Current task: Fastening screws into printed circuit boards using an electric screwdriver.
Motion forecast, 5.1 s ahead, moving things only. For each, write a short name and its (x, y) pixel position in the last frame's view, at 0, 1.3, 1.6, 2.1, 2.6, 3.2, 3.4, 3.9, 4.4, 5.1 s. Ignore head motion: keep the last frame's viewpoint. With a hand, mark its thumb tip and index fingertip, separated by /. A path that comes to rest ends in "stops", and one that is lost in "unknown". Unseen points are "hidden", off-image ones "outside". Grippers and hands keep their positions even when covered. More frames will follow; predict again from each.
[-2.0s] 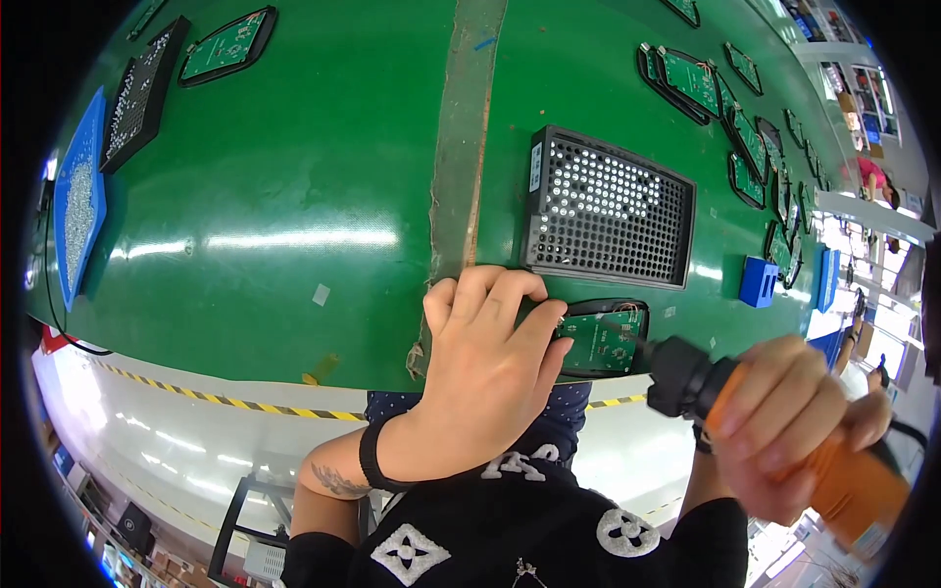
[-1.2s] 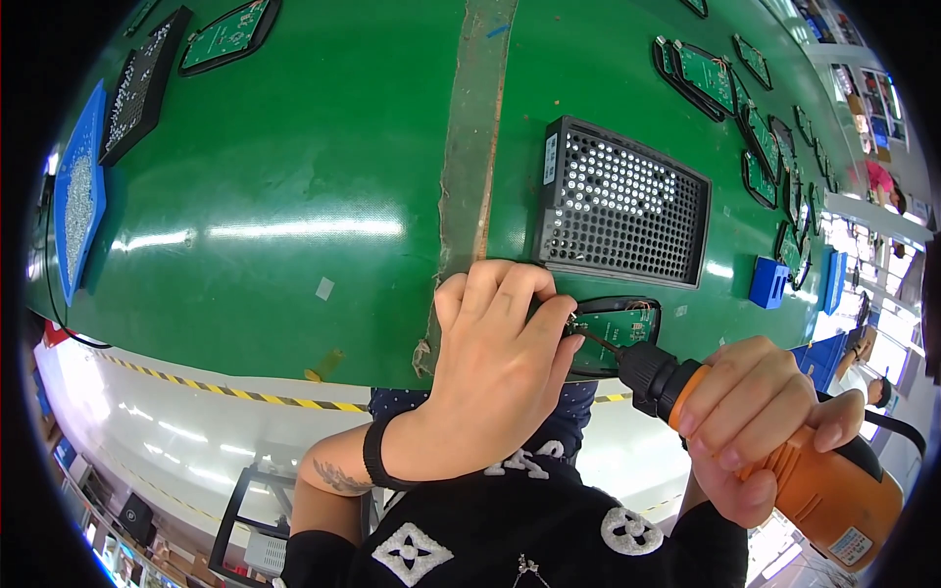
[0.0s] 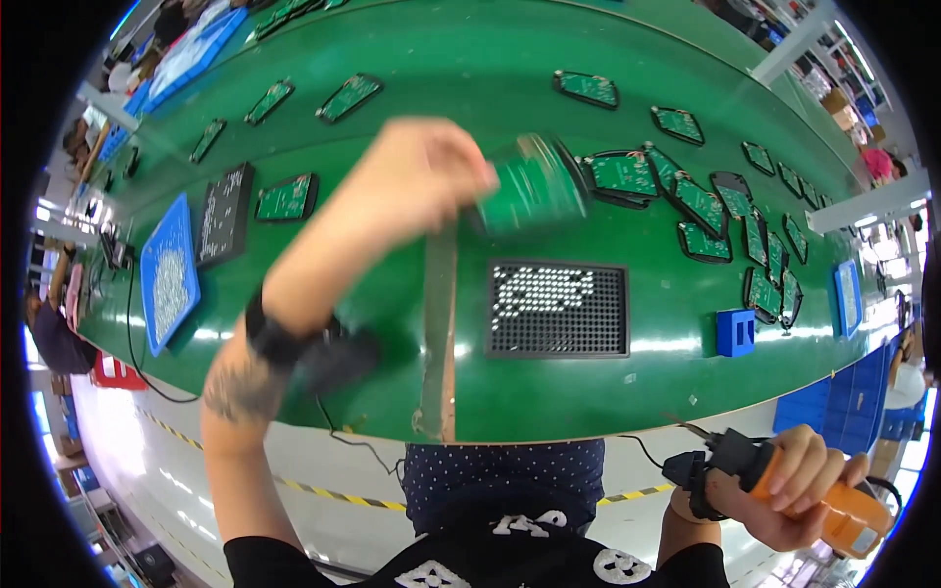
orange electric screwdriver: (801, 488) (743, 284) (734, 310) (667, 511) (645, 505) (627, 494) (616, 492) (709, 305) (676, 369) (610, 463)
green circuit board in black housing: (526, 188) (381, 88) stops
green circuit board in black housing: (587, 88) (510, 413) (524, 403) (530, 409) (530, 408) (532, 405) (530, 406) (552, 411) stops
left hand: (491, 183)/(481, 181) (509, 464)/(520, 425) (515, 447)/(526, 411) (513, 443)/(526, 420) (512, 439)/(524, 418) (513, 438)/(523, 417) (514, 439)/(525, 418) (531, 426)/(527, 394) (526, 421)/(519, 391) (522, 425)/(519, 393)
right hand: (823, 513)/(854, 481) (702, 265)/(731, 227) (731, 295)/(755, 248) (664, 574)/(728, 526) (640, 559)/(698, 521) (607, 549)/(659, 516) (592, 539)/(640, 502) (743, 284)/(755, 233) unknown

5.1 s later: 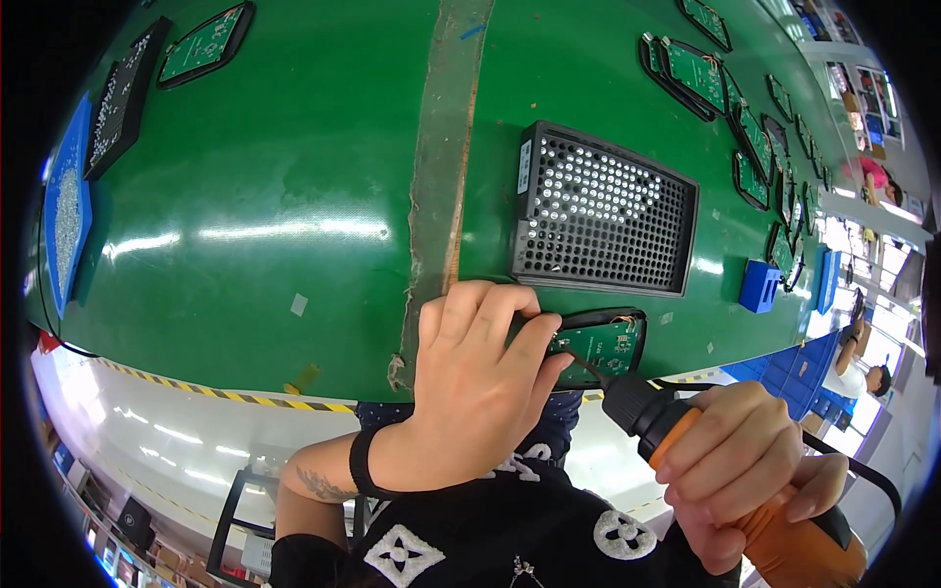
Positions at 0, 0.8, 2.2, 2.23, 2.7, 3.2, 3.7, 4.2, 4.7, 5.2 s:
orange electric screwdriver: (735, 478) (733, 486) (874, 343) (872, 339) (861, 306) (854, 302) (798, 483) (720, 510) (718, 503) (738, 504)
green circuit board in black housing: (581, 348) (580, 344) outside stops
green circuit board in black housing: (204, 44) (204, 44) (217, 61) (233, 77) (547, 344) (551, 345) stops
left hand: (543, 364)/(552, 325) (545, 361)/(556, 324) (196, 123)/(207, 44) (216, 149)/(223, 67) (539, 398)/(556, 357) (542, 394)/(555, 353) (538, 386)/(562, 351) (532, 385)/(560, 352) (533, 386)/(558, 355) (539, 384)/(555, 359)
right hand: (703, 555)/(798, 501) (669, 542)/(777, 489) (868, 316)/(892, 276) (864, 310)/(890, 272) (853, 276)/(874, 237) (849, 275)/(873, 238) (807, 542)/(865, 502) (701, 569)/(777, 537) (692, 556)/(760, 520) (691, 544)/(780, 511)

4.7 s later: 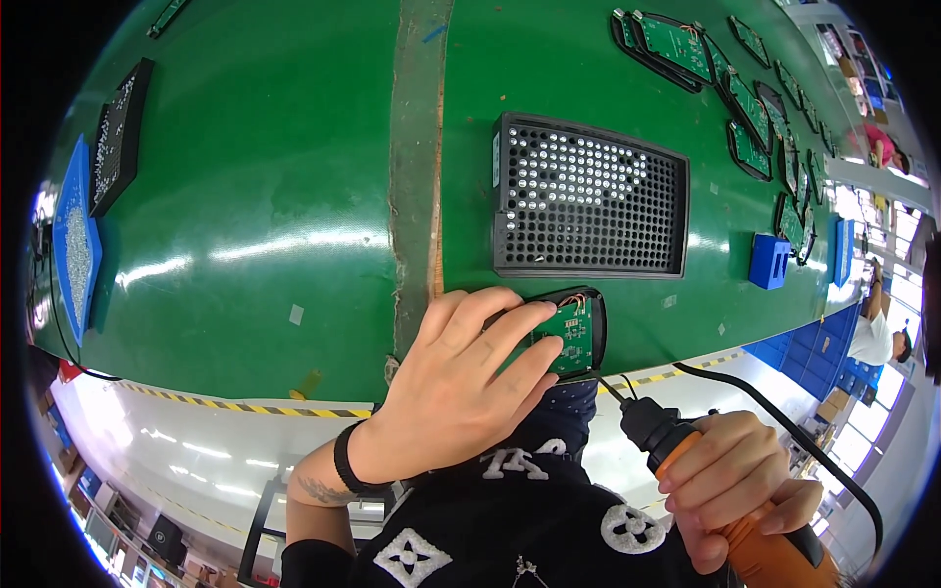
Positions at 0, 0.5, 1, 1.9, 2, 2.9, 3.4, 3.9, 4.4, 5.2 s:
orange electric screwdriver: (723, 497) (739, 501) (847, 262) (786, 466) (730, 495) (711, 488) (682, 504) (816, 517) (842, 459) (886, 284)
green circuit board in black housing: (551, 337) (548, 338) (535, 343) (512, 344) (495, 341) (466, 347) (446, 351) (510, 528) outside hidden
green circuit board in black housing: outside outside outside outside outside outside outside outside outside (507, 357)
left hand: (533, 380)/(552, 347) (539, 378)/(550, 352) (535, 365)/(532, 327) (523, 364)/(514, 325) (517, 361)/(510, 322) unknown
right hand: (696, 554)/(769, 515) (690, 543)/(785, 509) (882, 245)/(907, 188) (792, 535)/(881, 464) (699, 569)/(812, 504) (665, 567)/(784, 495) (609, 569)/(735, 534) (811, 556)/(866, 511) (844, 467)/(862, 424) (855, 231)/(887, 204)

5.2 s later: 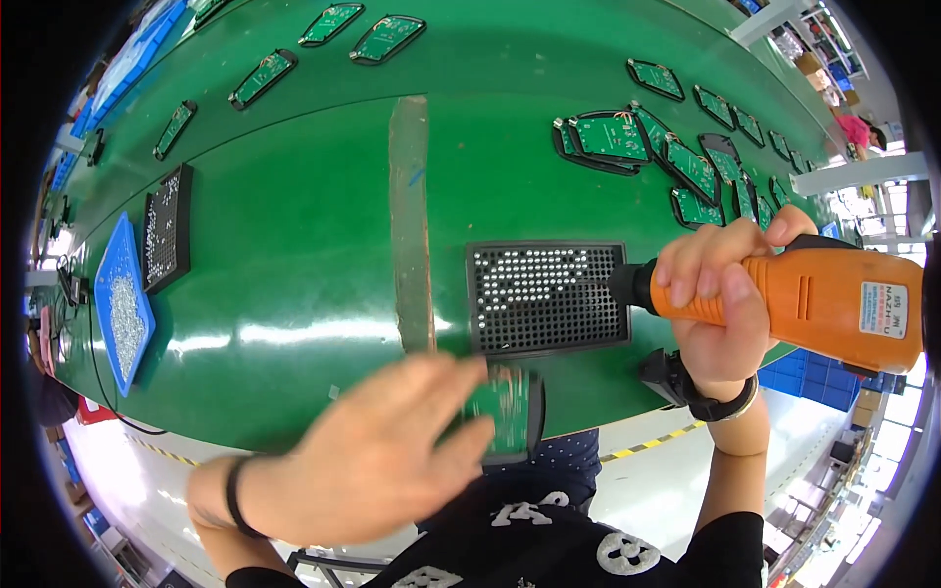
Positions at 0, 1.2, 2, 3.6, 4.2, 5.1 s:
orange electric screwdriver: (779, 297) (731, 289) (708, 511) (668, 499) (734, 285) (738, 359)
green circuit board in black housing: (488, 416) (537, 388) (538, 391) (534, 390) (523, 397) (549, 394)
left hand: (464, 466)/(474, 426) (535, 423)/(539, 394) (529, 423)/(537, 399) (525, 425)/(534, 404) (496, 412)/(485, 384) (516, 391)/(501, 364)
right hand: (732, 267)/(770, 226) (676, 267)/(707, 199) (694, 550)/(776, 504) (622, 541)/(686, 508) (755, 259)/(774, 210) (799, 370)/(819, 303)

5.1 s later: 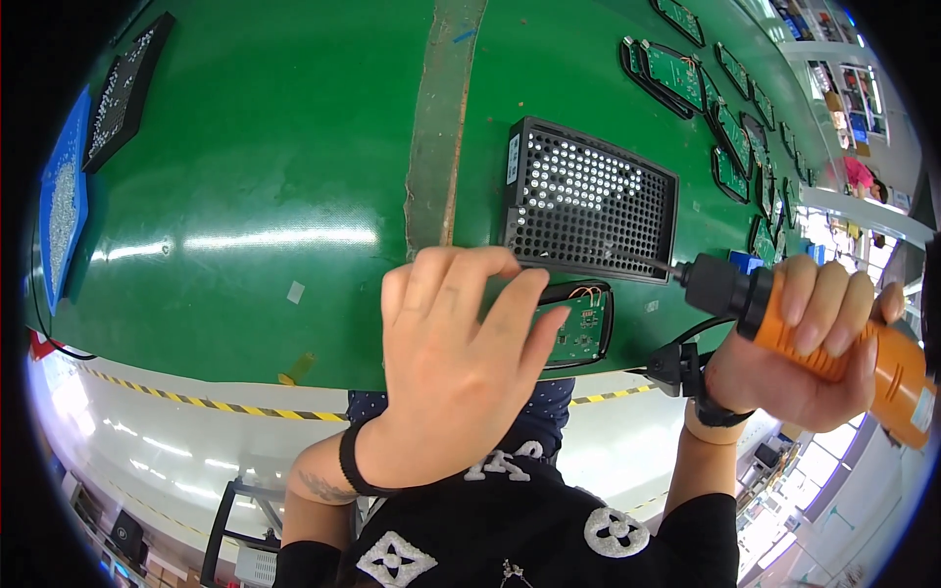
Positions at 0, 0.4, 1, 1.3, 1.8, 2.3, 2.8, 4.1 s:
orange electric screwdriver: (816, 331) (814, 344) (819, 372) (817, 397) (727, 447) (730, 436) (809, 502) (852, 276)
green circuit board in black housing: (556, 325) (556, 325) (556, 325) (556, 325) (548, 327) (542, 325) (578, 382) hidden
green circuit board in black housing: (678, 19) (678, 19) (678, 19) (678, 19) (678, 19) (678, 19) (678, 19) (521, 356)
left hand: (540, 318)/(535, 280) (574, 270)/(580, 246) (589, 289)/(607, 271) (570, 324)/(585, 298) (510, 340)/(503, 304) (511, 338)/(505, 303) (532, 378)/(529, 334) (499, 416)/(532, 365)
right hand: (869, 355)/(894, 301) (865, 385)/(887, 330) (873, 425)/(893, 365) (860, 450)/(886, 389) (706, 503)/(801, 429) (694, 480)/(788, 411) (795, 517)/(833, 453) (801, 216)/(842, 208)

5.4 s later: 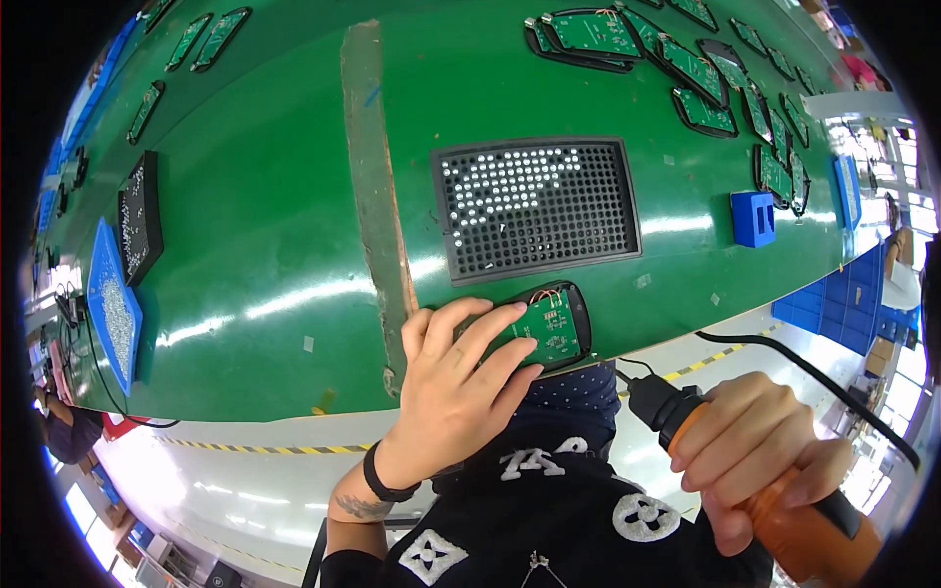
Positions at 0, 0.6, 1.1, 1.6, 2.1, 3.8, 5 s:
orange electric screwdriver: (757, 470) (736, 464) (728, 460) (767, 373) (738, 196) (674, 433) (831, 380)
green circuit board in black housing: (532, 331) (537, 332) (539, 330) (539, 331) (527, 337) hidden (571, 348)
left hand: (521, 370)/(526, 346) (525, 372)/(527, 349) (526, 370)/(529, 349) (527, 371)/(526, 349) (485, 360)/(470, 325) unknown
right hand: (714, 522)/(805, 481) (688, 512)/(779, 464) (675, 510)/(760, 467) (758, 427)/(825, 346) (777, 177)/(786, 102) (654, 497)/(741, 419) (842, 396)/(865, 357)

